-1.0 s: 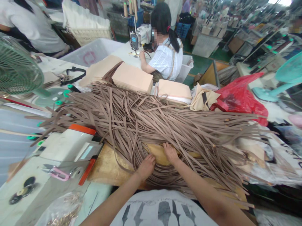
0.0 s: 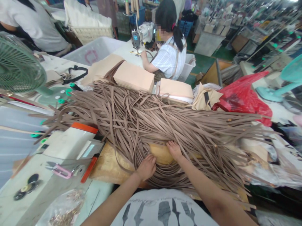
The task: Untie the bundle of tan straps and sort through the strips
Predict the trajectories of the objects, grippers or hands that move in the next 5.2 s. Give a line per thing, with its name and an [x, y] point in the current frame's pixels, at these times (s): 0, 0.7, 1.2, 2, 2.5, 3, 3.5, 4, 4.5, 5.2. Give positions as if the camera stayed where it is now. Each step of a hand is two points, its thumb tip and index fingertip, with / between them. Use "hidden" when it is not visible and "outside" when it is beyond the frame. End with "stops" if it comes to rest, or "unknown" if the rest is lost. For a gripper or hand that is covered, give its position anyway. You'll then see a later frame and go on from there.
right hand: [170, 147]/[167, 147] [168, 152]/[165, 152] [170, 143]/[167, 143] [162, 160]/[162, 158] [168, 143]/[165, 141] [165, 156]/[164, 154] [167, 143]/[165, 143] [168, 143]/[166, 143] [167, 143]/[166, 142] [168, 145]/[165, 143]

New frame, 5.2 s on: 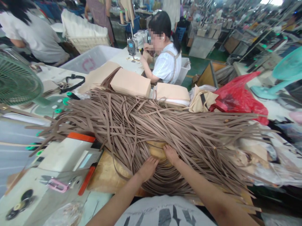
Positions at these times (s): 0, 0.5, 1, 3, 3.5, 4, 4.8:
right hand: [167, 149]/[164, 147] [164, 147]/[159, 144] [169, 152]/[167, 151] unknown

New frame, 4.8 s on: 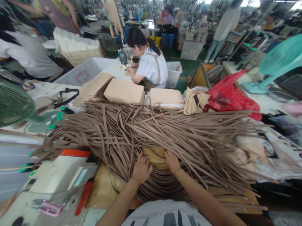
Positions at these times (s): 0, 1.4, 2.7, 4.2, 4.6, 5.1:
left hand: [151, 165]/[150, 161] [151, 170]/[154, 166] [150, 169]/[155, 159] [151, 168]/[152, 165] [152, 168]/[154, 163] [152, 171]/[152, 168]
right hand: [166, 158]/[164, 152] [168, 151]/[168, 151] [160, 166]/[156, 163] [166, 150]/[164, 150] [165, 170]/[163, 169] [168, 156]/[171, 154]

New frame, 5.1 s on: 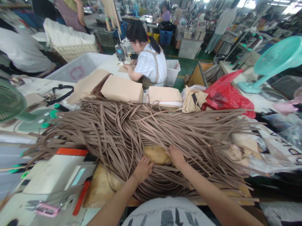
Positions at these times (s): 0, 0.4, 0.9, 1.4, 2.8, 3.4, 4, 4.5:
left hand: [151, 169]/[152, 166] [151, 166]/[153, 156] [151, 165]/[152, 164] [151, 166]/[154, 158] [150, 164]/[152, 154] [152, 168]/[152, 165] [152, 165]/[154, 157] [154, 164]/[154, 164]
right hand: [167, 154]/[170, 152] [166, 155]/[165, 155] [166, 151]/[166, 149] [159, 167]/[156, 165] [163, 152]/[161, 151] [162, 146]/[160, 145] [163, 152]/[162, 152] [164, 148]/[163, 147]

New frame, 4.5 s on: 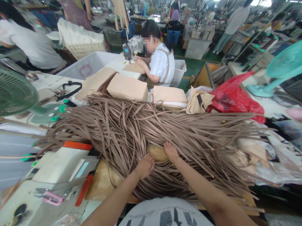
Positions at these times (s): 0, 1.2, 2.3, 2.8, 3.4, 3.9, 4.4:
left hand: [156, 163]/[155, 163] [155, 161]/[156, 158] [154, 162]/[157, 152] [155, 163]/[156, 161] [153, 162]/[157, 153] [155, 163]/[155, 162] [155, 162]/[156, 161]

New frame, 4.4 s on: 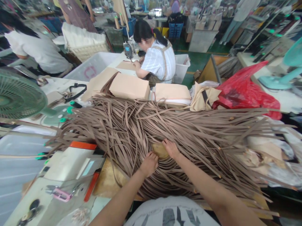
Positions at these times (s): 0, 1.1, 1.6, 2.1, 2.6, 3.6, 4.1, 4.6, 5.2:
left hand: [158, 162]/[159, 161] [159, 163]/[161, 158] [157, 162]/[158, 158] [156, 156]/[158, 152] [159, 160]/[159, 157] [157, 158]/[160, 150] [157, 158]/[161, 148] [157, 159]/[160, 152] [158, 159]/[158, 156]
right hand: [165, 145]/[164, 145] [167, 153]/[165, 153] [166, 142]/[163, 138] unknown

